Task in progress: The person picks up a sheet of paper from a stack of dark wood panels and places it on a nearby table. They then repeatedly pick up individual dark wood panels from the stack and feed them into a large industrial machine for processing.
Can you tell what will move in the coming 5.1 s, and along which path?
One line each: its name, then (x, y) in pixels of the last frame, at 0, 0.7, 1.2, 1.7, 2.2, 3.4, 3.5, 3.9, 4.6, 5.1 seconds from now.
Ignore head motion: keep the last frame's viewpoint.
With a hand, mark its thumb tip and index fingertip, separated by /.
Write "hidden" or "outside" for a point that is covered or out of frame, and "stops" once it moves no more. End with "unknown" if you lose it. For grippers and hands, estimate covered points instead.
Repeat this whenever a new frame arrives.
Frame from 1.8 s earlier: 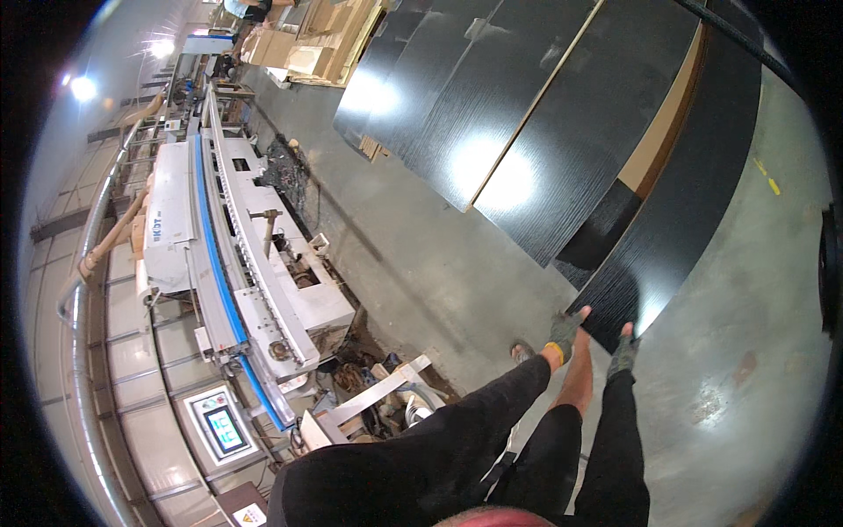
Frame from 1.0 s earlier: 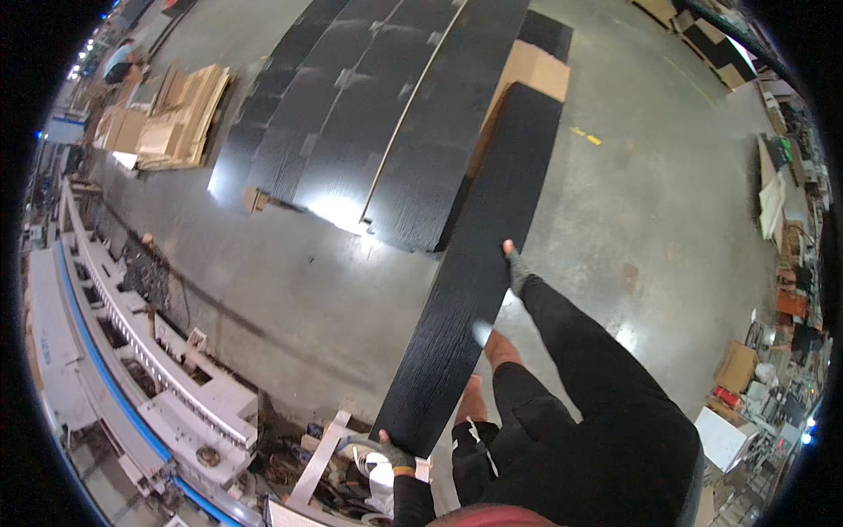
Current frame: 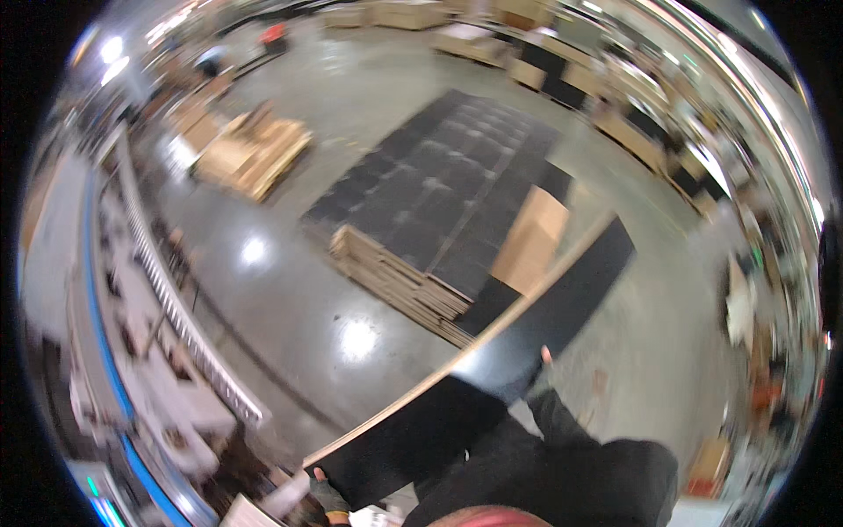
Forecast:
long black wood panel: (494, 369) (389, 225) (286, 177) (299, 176) (339, 146) (353, 154) (361, 156) (376, 146) (376, 171) (376, 171)
left hand: (320, 466)/(315, 464) (227, 348)/(241, 360) (165, 329)/(184, 346) (170, 306)/(189, 325) (234, 257)/(252, 272) (312, 210)/(310, 221) (317, 213)/(311, 224) (298, 213)/(297, 223) (428, 278)/(431, 297) (452, 282)/(453, 300)
right hand: (550, 347)/(523, 342) (402, 253)/(404, 280) (317, 201)/(312, 221) (322, 204)/(325, 232) (358, 193)/(369, 204) (387, 372)/(390, 382) (385, 359)/(389, 373) (423, 338)/(431, 354) (475, 286)/(477, 300) (477, 282)/(481, 299)

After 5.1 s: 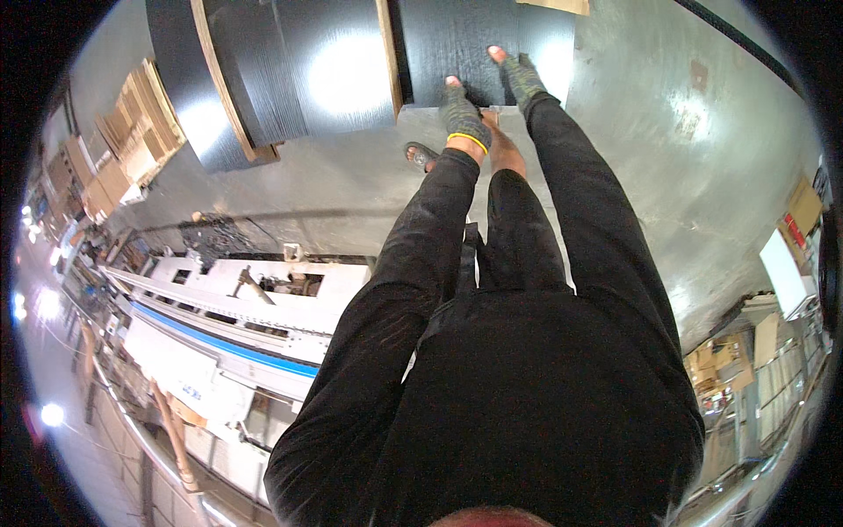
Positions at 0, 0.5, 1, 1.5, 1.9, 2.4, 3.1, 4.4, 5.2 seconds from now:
bundle of black wood panels: (454, 42) (468, 32) (471, 18) outside outside outside (462, 114) (452, 160) (395, 190)
left hand: (448, 77)/(467, 84) (445, 78)/(422, 82) (442, 82)/(421, 85) (493, 98)/(460, 87) (494, 113)/(461, 108) (472, 154)/(478, 141) (419, 283)/(407, 283) (397, 346)/(371, 347) (371, 361)/(360, 346)
right hand: (490, 52)/(509, 54) (514, 47)/(512, 51) (502, 51)/(527, 53) (547, 49)/(548, 61) (545, 75)/(543, 88) (530, 112)/(533, 110) (531, 31)/(502, 35) (582, 42)/(540, 35) (569, 53)/(518, 36)

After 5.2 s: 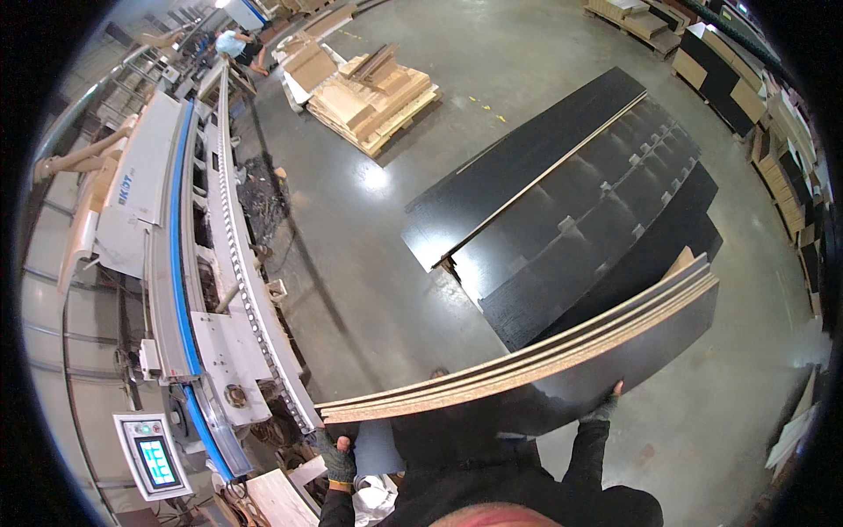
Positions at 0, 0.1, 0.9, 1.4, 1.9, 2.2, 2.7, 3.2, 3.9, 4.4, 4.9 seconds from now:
bundle of black wood panels: (533, 375) (527, 369) (426, 253) (448, 236) (471, 210) (489, 205) (503, 177) (500, 186) (441, 238) (465, 219) (495, 197)
left hand: (342, 439)/(328, 420) (332, 432)/(323, 414) (269, 346)/(278, 346) (295, 333)/(318, 341) (328, 297)/(325, 305) (430, 182)/(418, 177) (507, 135)/(499, 146) (497, 136)/(488, 145) (324, 311)/(346, 313) (365, 284)/(366, 294) (416, 229)/(411, 243)
right hand: (623, 383)/(607, 364) (622, 373)/(604, 353) (489, 241)/(487, 246) (491, 229)/(501, 235) (509, 199)/(530, 213) (541, 197)/(543, 210) (533, 177)/(533, 195) (533, 172)/(522, 183) (424, 262)/(413, 271) (457, 257)/(482, 266) (458, 234)/(465, 244)

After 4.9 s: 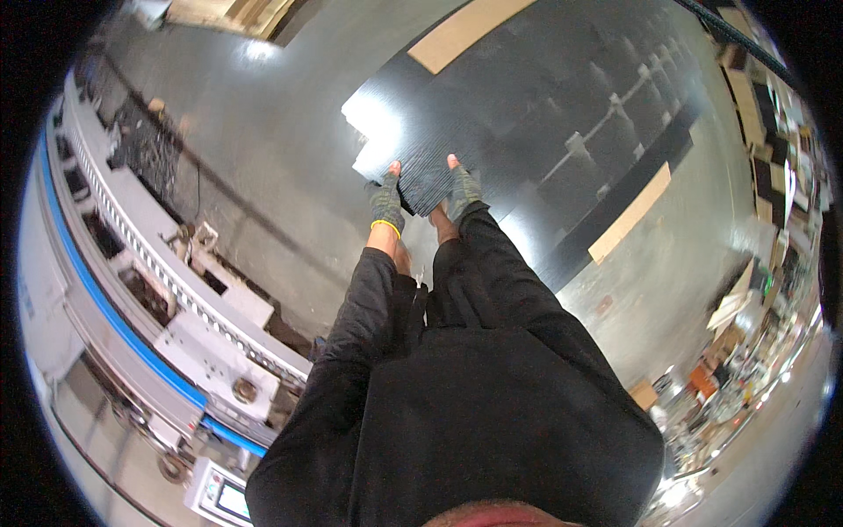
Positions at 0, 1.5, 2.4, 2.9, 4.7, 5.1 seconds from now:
long black wood panel: hidden (433, 201) (290, 391) (278, 392) (94, 337) (94, 337)
left hand: (395, 165)/(381, 172) (326, 317)/(327, 311) (283, 426)/(279, 409) (256, 407)/(262, 396) (241, 397)/(240, 389) (299, 365)/(310, 355)
right hand: (449, 158)/(452, 161) (533, 152)/(525, 164) (345, 300)/(333, 294) (310, 330)/(311, 329) (223, 396)/(212, 390) (376, 186)/(386, 126)

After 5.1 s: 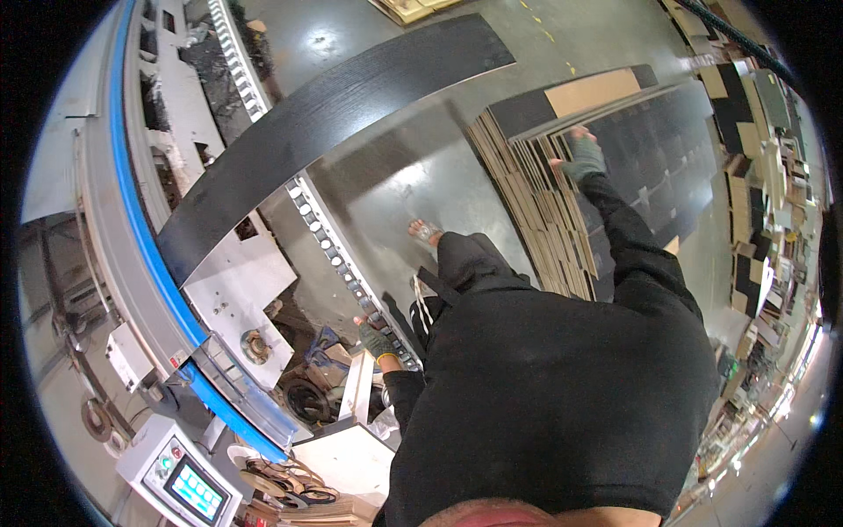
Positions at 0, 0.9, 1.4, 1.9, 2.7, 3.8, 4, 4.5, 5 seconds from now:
long black wood panel: (619, 125) (626, 135) (493, 162) (349, 266) (299, 323) (269, 258) (302, 200) outside outside
left hand: (355, 319)/(366, 313) (504, 185)/(495, 183) (383, 219)/(383, 218) (332, 285)/(340, 297) (263, 342)/(272, 337) (220, 310)/(237, 310) (205, 292)/(219, 280) (363, 299)/(363, 302) (359, 319)/(352, 322)
right hand: (551, 163)/(576, 128) (525, 170)/(528, 161) (525, 130)/(529, 124) (365, 206)/(387, 198) (290, 285)/(294, 263) (250, 245)/(254, 214) (273, 289)/(258, 269) (570, 155)/(592, 136) (600, 182)/(573, 138)

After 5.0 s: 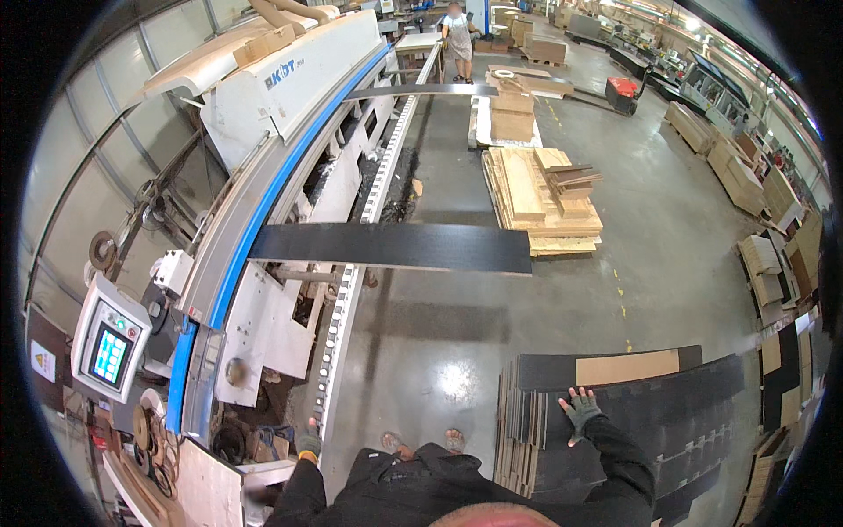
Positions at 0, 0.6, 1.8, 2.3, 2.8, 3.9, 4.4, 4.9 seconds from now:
long black wood panel: (645, 402) (653, 396) (527, 405) (382, 390) (315, 385) (293, 370) (301, 332) (382, 291)
left hand: (314, 424)/(309, 424) (392, 406)/(375, 393) (399, 408)/(401, 403) (271, 393)/(289, 380) (257, 382)/(265, 390) (240, 361)/(246, 367) (250, 329)/(259, 341) (306, 383)/(301, 378)
right hand: (572, 444)/(564, 399) (557, 418)/(566, 386) (481, 395)/(491, 376) (444, 376)/(465, 374) (366, 364)/(390, 369) (282, 352)/(296, 346) (276, 320)/(290, 305) (448, 415)/(460, 402)

